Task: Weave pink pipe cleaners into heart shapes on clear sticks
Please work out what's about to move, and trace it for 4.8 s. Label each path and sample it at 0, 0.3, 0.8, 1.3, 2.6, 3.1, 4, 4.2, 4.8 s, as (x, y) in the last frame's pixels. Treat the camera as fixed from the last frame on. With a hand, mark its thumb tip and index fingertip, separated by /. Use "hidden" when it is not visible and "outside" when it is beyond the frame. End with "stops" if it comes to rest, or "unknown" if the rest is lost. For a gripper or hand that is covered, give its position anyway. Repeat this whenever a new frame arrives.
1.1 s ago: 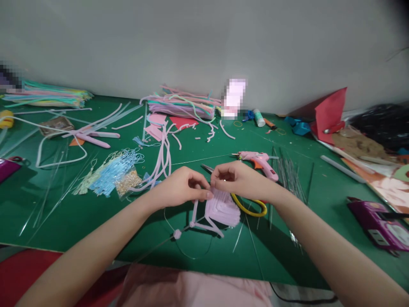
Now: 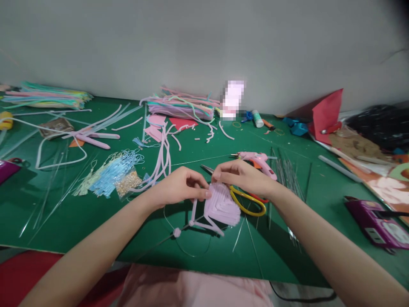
pink pipe-cleaner heart on a clear stick: (219, 207) (220, 205) (215, 183) (216, 179) (202, 172) (204, 172) (205, 174) (206, 174) (214, 165)
left hand: (214, 197)/(210, 197) (214, 196)/(209, 195) (202, 162)/(203, 175) (203, 166)/(209, 167) (207, 179)/(203, 168) (207, 183)/(205, 172) (209, 186)/(206, 175) (209, 187)/(207, 176) (207, 174)/(206, 172)
right hand: (211, 178)/(214, 187) (211, 181)/(211, 185) (214, 175)/(212, 177) (225, 173)/(224, 170) (222, 169)/(223, 171) (225, 167)/(224, 170) (226, 174)/(227, 176) (226, 174)/(228, 176) (218, 171)/(216, 172)

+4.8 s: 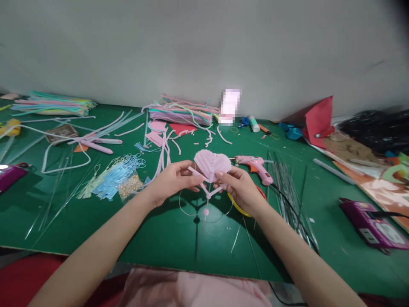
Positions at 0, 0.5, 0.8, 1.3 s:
right hand: (215, 174)/(214, 175) (205, 183)/(203, 184) (204, 185)/(203, 185) (207, 178)/(204, 186)

